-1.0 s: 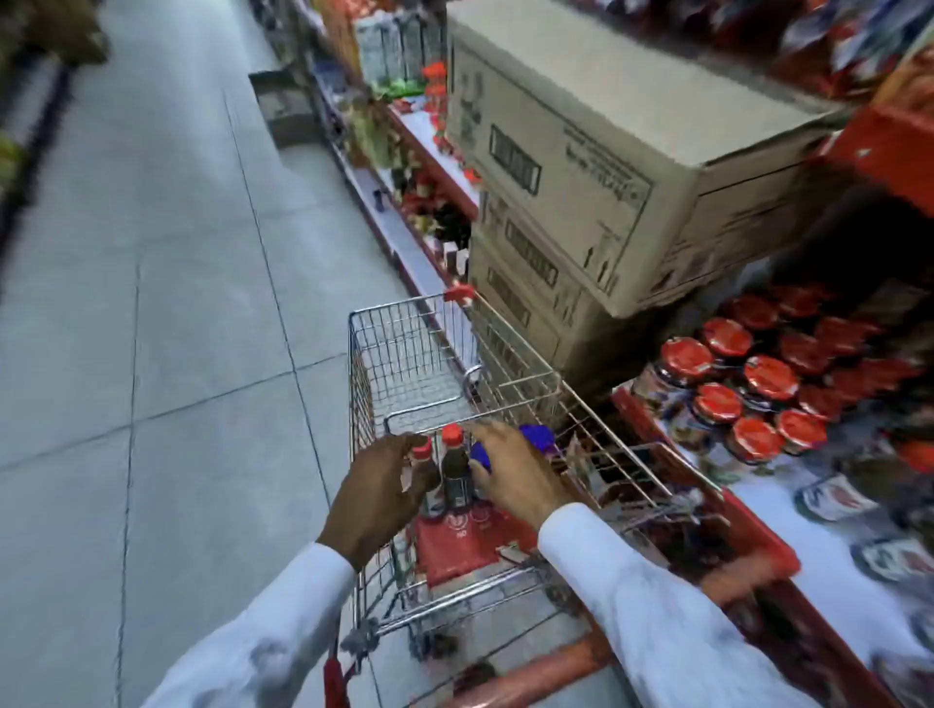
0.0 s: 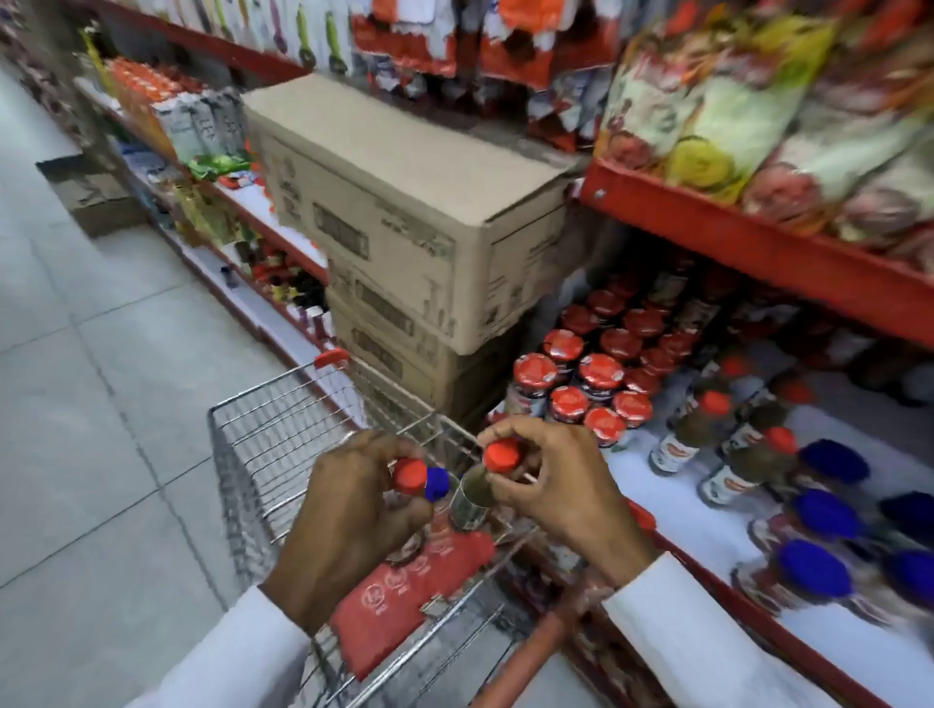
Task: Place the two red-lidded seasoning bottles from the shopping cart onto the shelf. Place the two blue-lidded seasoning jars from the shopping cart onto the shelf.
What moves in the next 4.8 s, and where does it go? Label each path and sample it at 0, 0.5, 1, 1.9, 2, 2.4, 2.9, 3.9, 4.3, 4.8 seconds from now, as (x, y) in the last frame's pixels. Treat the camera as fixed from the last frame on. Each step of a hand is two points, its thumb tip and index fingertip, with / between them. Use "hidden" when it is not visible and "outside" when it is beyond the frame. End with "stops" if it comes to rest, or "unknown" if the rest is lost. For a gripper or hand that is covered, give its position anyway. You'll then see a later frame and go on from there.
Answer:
red-capped sauce bottle: (407, 508) (661, 443) (684, 470) stops
red-capped sauce bottle: (482, 489) (767, 481) (749, 505) (740, 507) stops
blue-lidded seasoning jar: (398, 521) (398, 521) (398, 521) (398, 521) (398, 521) (401, 526) (402, 524) (933, 611) (933, 647) (901, 644)
blue-lidded seasoning jar: (436, 488) (436, 488) (436, 488) (436, 488) (436, 488) (436, 498) (444, 491) outside outside outside
left hand: (421, 518)/(426, 464) (701, 438)/(713, 394) (711, 460)/(728, 440) (477, 500)/(466, 442) (439, 517)/(419, 469) (424, 542)/(385, 526) (420, 531)/(391, 510) outside outside outside
right hand: (495, 484)/(479, 445) (785, 477)/(789, 432) (782, 499)/(772, 462) (583, 501)/(565, 437) (536, 500)/(521, 443) (449, 515)/(444, 483) (440, 513)/(445, 469) outside outside outside

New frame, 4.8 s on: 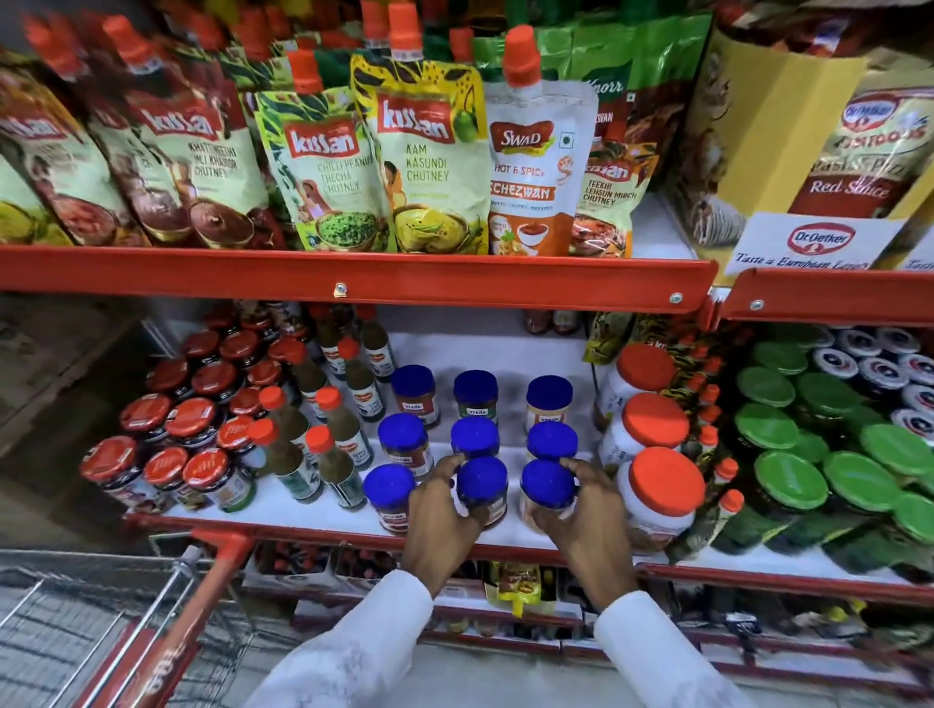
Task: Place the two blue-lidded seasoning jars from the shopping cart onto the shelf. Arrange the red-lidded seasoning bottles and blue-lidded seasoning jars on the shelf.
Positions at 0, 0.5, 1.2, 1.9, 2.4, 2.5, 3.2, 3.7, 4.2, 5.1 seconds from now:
red-capped sauce bottle: (286, 461) (286, 461) (283, 466) (267, 471) (271, 474) stops
blue-lidded seasoning jar: (483, 492) (499, 486) (499, 486) (499, 486) (499, 486) (499, 486) (499, 486) (482, 494) (479, 502) (461, 498)
left hand: (487, 510)/(467, 459) (274, 489)/(258, 435) (252, 456)/(254, 437) (254, 456)/(246, 427) (256, 457)/(253, 432) (256, 457)/(253, 432) (247, 446)/(239, 425) (447, 503)/(441, 474) (437, 513)/(462, 476) (515, 497)/(528, 470)
right hand: (536, 510)/(554, 468) (376, 479)/(380, 411) (305, 454)/(300, 442) (301, 456)/(299, 442) (310, 465)/(304, 431) (310, 466)/(305, 431) (333, 484)/(327, 433) (506, 492)/(499, 464) (492, 500)/(485, 487) (558, 509)/(564, 474)

